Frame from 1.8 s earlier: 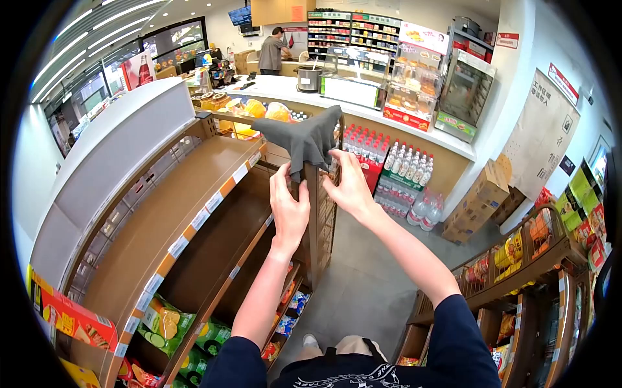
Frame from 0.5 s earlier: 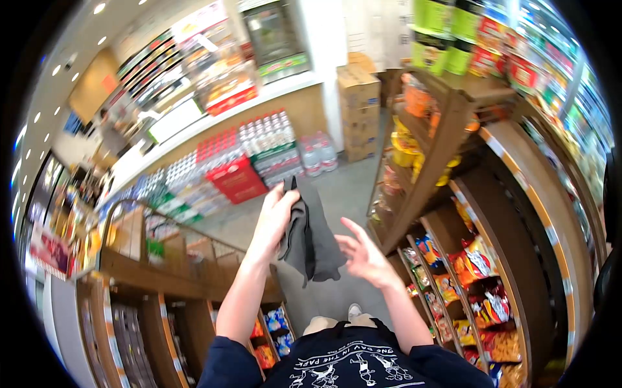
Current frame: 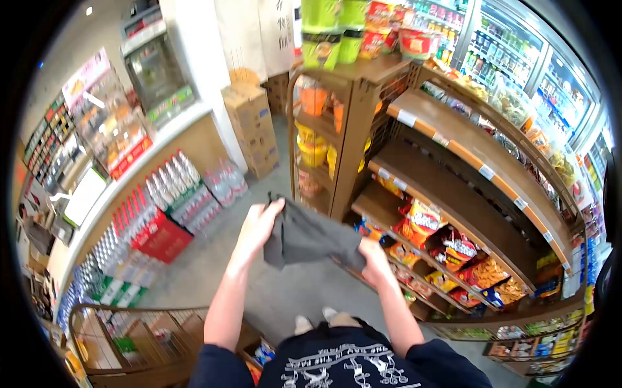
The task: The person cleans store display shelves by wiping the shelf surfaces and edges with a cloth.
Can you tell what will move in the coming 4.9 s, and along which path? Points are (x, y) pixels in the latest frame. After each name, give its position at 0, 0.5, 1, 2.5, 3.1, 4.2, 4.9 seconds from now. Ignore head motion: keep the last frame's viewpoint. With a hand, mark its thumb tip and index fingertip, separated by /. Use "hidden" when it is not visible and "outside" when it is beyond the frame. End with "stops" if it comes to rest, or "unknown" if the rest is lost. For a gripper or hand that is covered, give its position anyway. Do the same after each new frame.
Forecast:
gray cleaning cloth: (309, 238) (320, 258) (391, 236) (469, 132) (440, 105) (425, 100) (461, 122)
left hand: (280, 201)/(285, 214) (284, 227)/(291, 222) (378, 224)/(376, 196) (421, 131)/(422, 114) stops
right hand: (352, 242)/(343, 238) (361, 261)/(359, 261) (419, 232)/(417, 229) (470, 140)/(469, 135) (427, 112)/(429, 102) (414, 109)/(420, 107) (522, 182)/(525, 177)

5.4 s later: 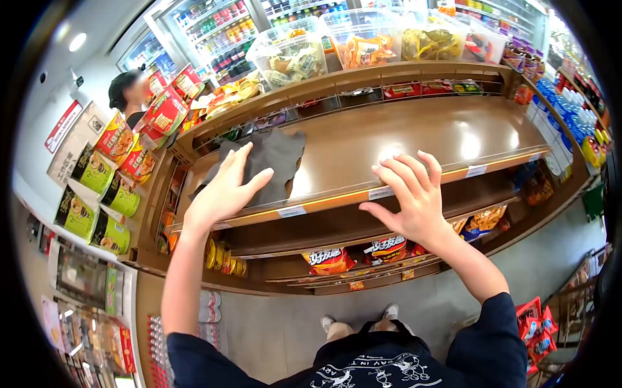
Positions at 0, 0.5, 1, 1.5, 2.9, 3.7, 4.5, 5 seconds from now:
gray cleaning cloth: (260, 167) (329, 134) (324, 151) (335, 137) (439, 117) (458, 121) (516, 123) (489, 107)
left hand: (263, 170)/(249, 147) (353, 144)/(331, 123) (345, 174)/(314, 145) (345, 156)/(334, 132) (453, 127)/(438, 105) (478, 137)/(460, 111) (513, 147)/(528, 131) (494, 118)/(488, 107)
right hand: (366, 205)/(378, 170) (365, 205)/(378, 170) (360, 201)/(373, 172) (484, 172)/(500, 119) (491, 169)/(505, 144) (498, 174)/(511, 141) stops

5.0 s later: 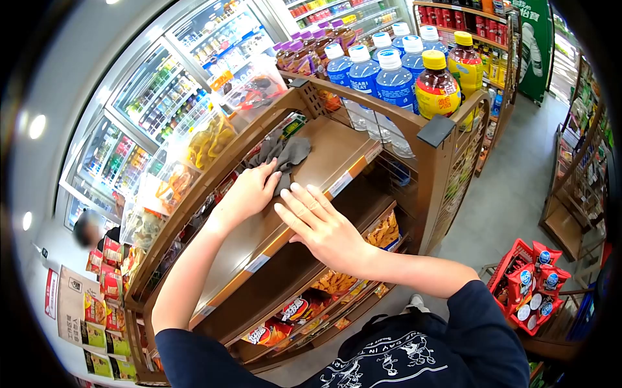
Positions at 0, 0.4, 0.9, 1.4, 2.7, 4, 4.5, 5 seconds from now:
gray cleaning cloth: (282, 158) (299, 155) (271, 191) (321, 140) (222, 164) outside outside (163, 372)
left hand: (279, 175)/(277, 162) (278, 165)/(299, 144) (247, 197)/(259, 167) (320, 139)/(308, 131) (193, 172)/(214, 144) outside outside (171, 374)/(164, 373)
right hand: (297, 238)/(283, 205) (296, 239)/(283, 205) (297, 237)/(283, 205) (297, 238)/(283, 206) (296, 239)/(282, 205) (153, 335)/(150, 329) (150, 347)/(150, 336) (158, 352)/(157, 338)

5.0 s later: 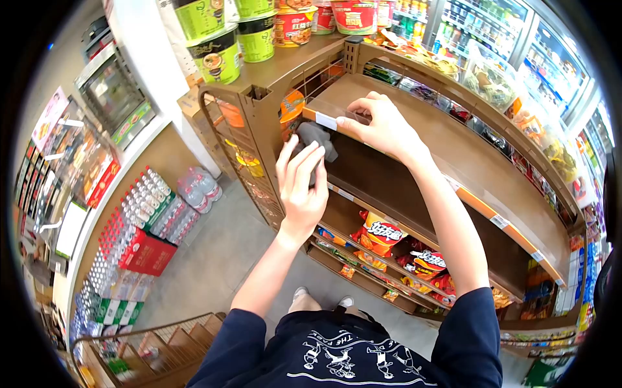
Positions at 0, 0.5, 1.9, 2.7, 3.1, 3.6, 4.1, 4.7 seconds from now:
gray cleaning cloth: (316, 145) (312, 130) (349, 153) (394, 172) (412, 181) (460, 212) (449, 207) (477, 226)
left hand: (319, 160)/(321, 150) (315, 125)/(308, 116) (354, 146)/(352, 134) (397, 166)/(396, 156) (416, 175)/(417, 167) (464, 208)/(471, 200) (454, 203)/(458, 194) (482, 223)/(484, 214)
right hand: (341, 123)/(353, 113) (340, 124)/(356, 117) (402, 151)/(420, 139) (471, 189)/(478, 173) (469, 190)/(477, 174) (466, 190)/(474, 174) (517, 248)/(532, 237) (509, 256)/(528, 241)

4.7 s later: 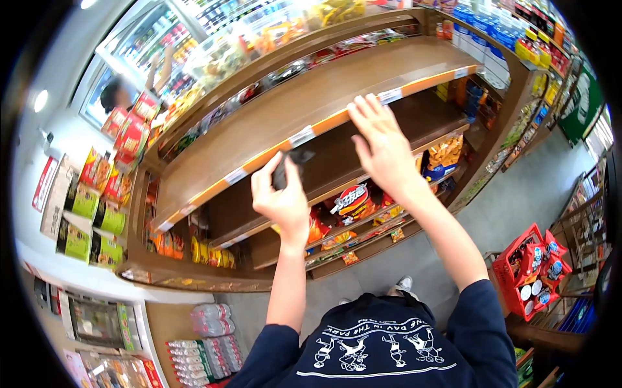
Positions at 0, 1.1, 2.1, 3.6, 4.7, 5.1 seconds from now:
gray cleaning cloth: (288, 167) (345, 140) (379, 125) (482, 81) (478, 92) (482, 100)
left hand: (288, 159)/(280, 155) (338, 157)/(333, 129) (357, 162)/(333, 130) stops
right hand: (360, 136)/(353, 106) (345, 150)/(342, 123) (386, 127)/(378, 104) (480, 75)/(484, 68) (480, 82)/(482, 76) (487, 95)/(491, 90)

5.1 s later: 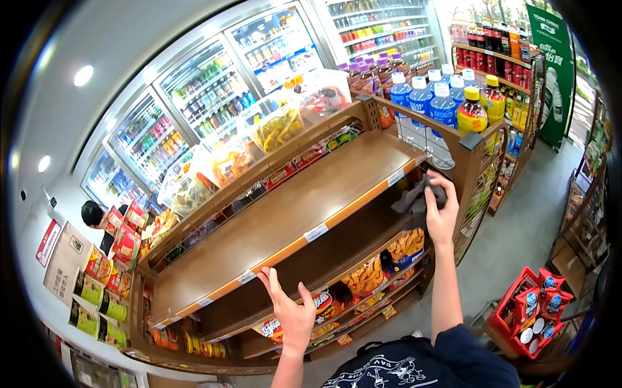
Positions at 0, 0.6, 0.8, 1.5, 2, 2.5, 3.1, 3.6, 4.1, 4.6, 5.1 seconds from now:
gray cleaning cloth: (422, 199) (394, 263) (375, 280) (179, 295) (160, 295) (163, 303) (160, 309) (167, 308) (164, 312) (172, 305) (181, 301)
right hand: (428, 190)/(431, 184) (397, 248)/(400, 243) (378, 261)/(380, 252) (158, 283)/(153, 264) (146, 300)/(152, 293) (152, 310)/(153, 300) (154, 314)/(151, 306) (160, 311)/(158, 304) (158, 312)/(157, 304) (165, 307)/(164, 301) (174, 302)/(172, 294)

